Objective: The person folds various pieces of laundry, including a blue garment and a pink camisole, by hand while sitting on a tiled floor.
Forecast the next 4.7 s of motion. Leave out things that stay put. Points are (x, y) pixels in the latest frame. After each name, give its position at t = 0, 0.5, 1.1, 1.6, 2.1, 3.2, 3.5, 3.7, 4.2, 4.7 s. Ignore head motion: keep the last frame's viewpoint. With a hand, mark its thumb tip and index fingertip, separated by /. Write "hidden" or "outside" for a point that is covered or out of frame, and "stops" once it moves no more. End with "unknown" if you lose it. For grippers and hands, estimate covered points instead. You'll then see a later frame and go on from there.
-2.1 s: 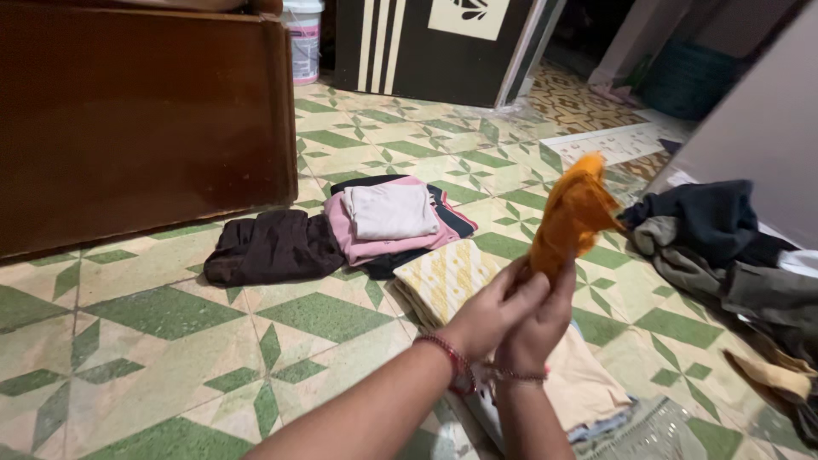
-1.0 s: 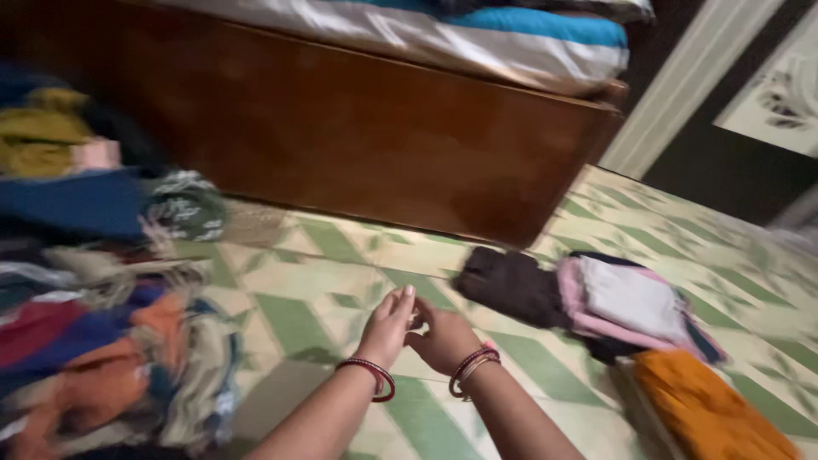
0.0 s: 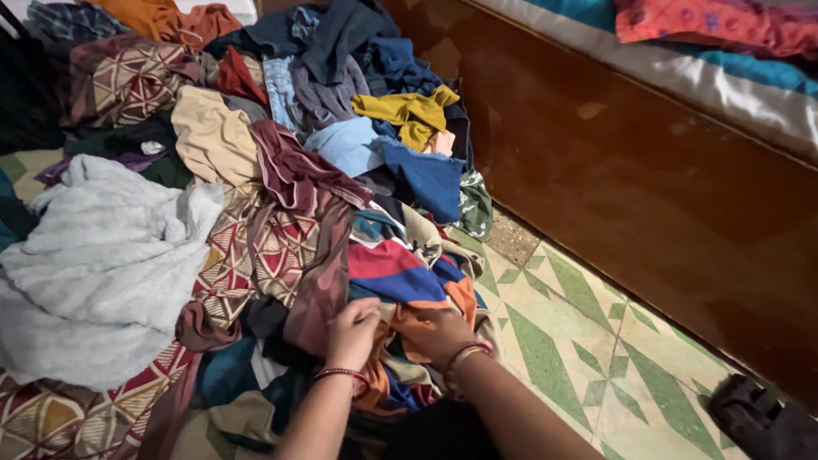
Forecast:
white towel: (102, 268) (102, 268) (109, 250) (161, 293) (52, 333) (52, 333) (52, 333) (52, 333) (52, 333) hidden
multicolour striped garment: (409, 294) (408, 290) (411, 291) (411, 291) (403, 288) (349, 287) (343, 295) (327, 315) (301, 329) (301, 329)
maroon patterned sheet: (268, 249) (268, 249) (268, 249) (268, 249) (292, 220) (221, 279) stops
left hand: (376, 313)/(376, 303) (348, 302)/(347, 286) (169, 318)/(138, 291) (260, 338)/(260, 336) (335, 315)/(328, 273) (334, 297)/(328, 287) (340, 314)/(340, 295) (318, 323)/(315, 317) (408, 265)/(413, 250) (405, 256)/(391, 260)
right hand: (407, 339)/(394, 321) (373, 311)/(374, 297) (271, 353)/(255, 339) (336, 333)/(328, 318) (380, 336)/(420, 283) (357, 310)/(376, 285) (338, 346)/(343, 337) (348, 341)/(347, 334) (409, 278)/(409, 266) (445, 303)/(443, 311)

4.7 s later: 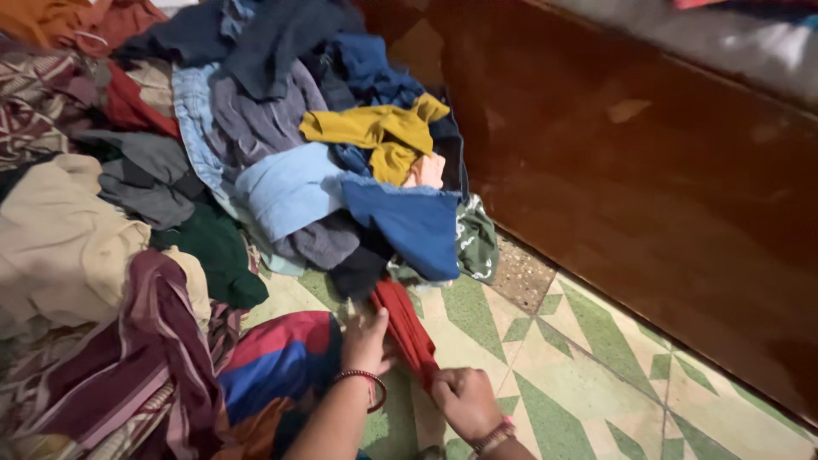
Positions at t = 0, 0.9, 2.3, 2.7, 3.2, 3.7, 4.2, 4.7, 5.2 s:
blue elastic-waist jeans: (406, 221) (502, 384) outside outside outside outside hidden hidden hidden
red garment: (406, 330) outside outside stops
light blue jeans: (289, 188) (318, 331) (385, 286) stops
grey-purple fleece cloth: (262, 118) (306, 222) (383, 195) stops
left hand: (383, 311)/(368, 312) (470, 413)/(418, 348) outside outside outside/(599, 394) (693, 438)/(683, 415) unknown
right hand: (437, 384)/(436, 393) outside outside outside outside outside unknown

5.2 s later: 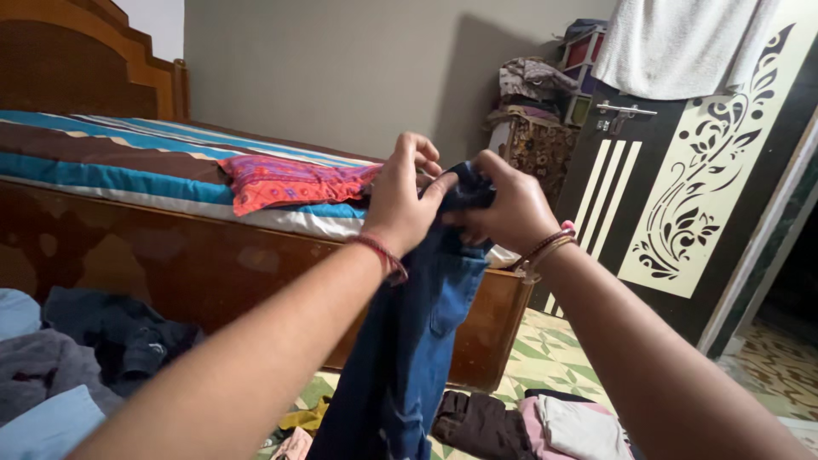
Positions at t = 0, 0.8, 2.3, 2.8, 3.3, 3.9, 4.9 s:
blue elastic-waist jeans: (409, 326) (448, 262) (432, 305) outside outside outside outside
left hand: (458, 185)/(432, 151) (437, 290)/(418, 268) (309, 346)/(307, 342) outside outside outside outside/(262, 424)
right hand: (448, 217)/(468, 178) (510, 136)/(542, 112) (652, 236)/(652, 241) outside outside outside (372, 393)/(369, 403)

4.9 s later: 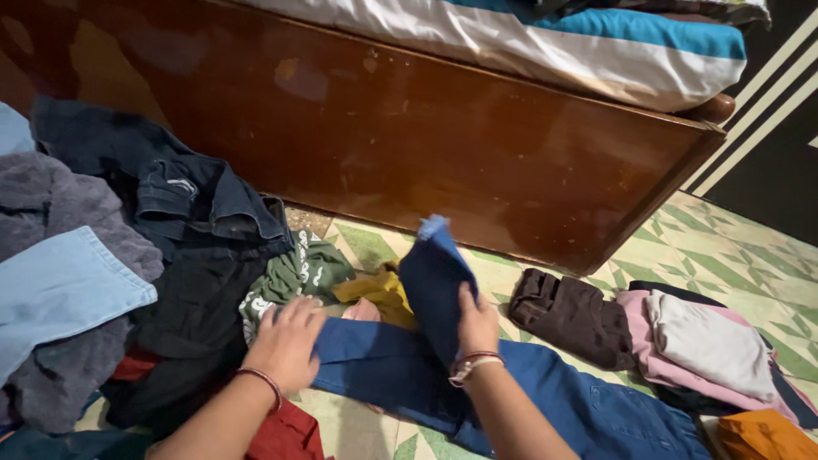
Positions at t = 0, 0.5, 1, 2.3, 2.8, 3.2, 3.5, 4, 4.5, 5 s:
blue elastic-waist jeans: (492, 377) (453, 359) (461, 368) (435, 372) (429, 382) (483, 379) (481, 396) (482, 401) (476, 396) (467, 394)
left hand: (315, 352)/(328, 304) (323, 279)/(316, 283) (290, 292)/(273, 310) (256, 286)/(264, 291) (322, 281)/(334, 282) (498, 337)/(495, 324) (425, 388)/(423, 362) (415, 445)/(429, 376) (402, 413)/(417, 386) (374, 400)/(381, 385)
right hand: (464, 285)/(458, 292) (537, 287)/(521, 281) (338, 371)/(339, 328) (411, 408)/(418, 359) (380, 409)/(399, 342) (528, 350)/(498, 358) (525, 391)/(517, 394) (513, 409)/(538, 396) (508, 392)/(512, 379) (501, 372)/(499, 361)

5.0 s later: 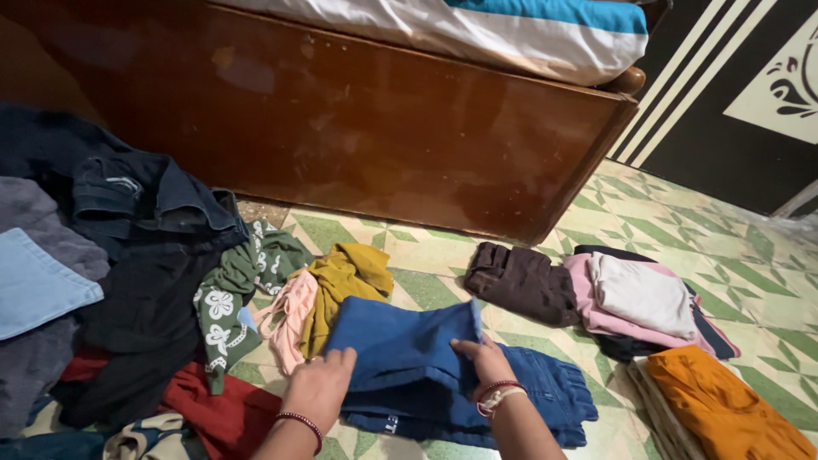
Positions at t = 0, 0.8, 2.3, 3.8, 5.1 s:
blue elastic-waist jeans: (422, 364) (391, 361) (376, 350) (337, 347) (437, 357)
left hand: (334, 379)/(340, 364) (265, 366)/(266, 390) (413, 405)/(423, 366) (233, 329)/(194, 312) (392, 355)/(357, 348)
right hand: (452, 341)/(450, 331) (288, 322)/(283, 314) (584, 376)/(590, 385) (399, 369)/(403, 340) (482, 369)/(488, 383)

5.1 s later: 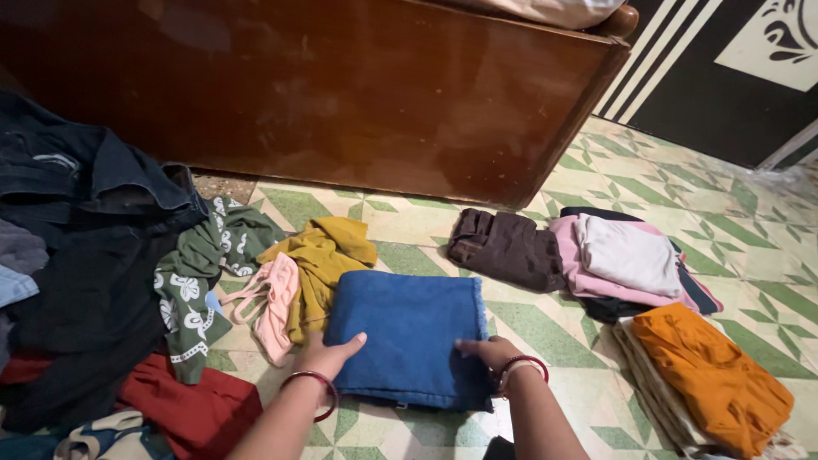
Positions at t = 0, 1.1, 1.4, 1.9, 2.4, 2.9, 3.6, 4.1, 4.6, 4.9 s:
blue elastic-waist jeans: (409, 339) (783, 452) outside outside outside hidden hidden hidden hidden hidden
pink camisole: (271, 302) (271, 302) (271, 302) (271, 302) (271, 302) (271, 302) (245, 328) (306, 348) (435, 403) (410, 406)
left hand: (362, 337)/(325, 331) (646, 367)/(632, 362) outside outside (720, 430)/(716, 417) (210, 321)/(213, 312) (214, 332)/(224, 329) (285, 360)/(293, 308) (397, 419)/(406, 387) (316, 434)/(309, 420)
right hand: (459, 346)/(466, 358) (800, 449)/(776, 424) outside outside (670, 409)/(685, 391) (305, 371)/(306, 345) (266, 301)/(268, 296) (366, 303)/(364, 305) (476, 332)/(473, 326) (517, 310)/(515, 299)

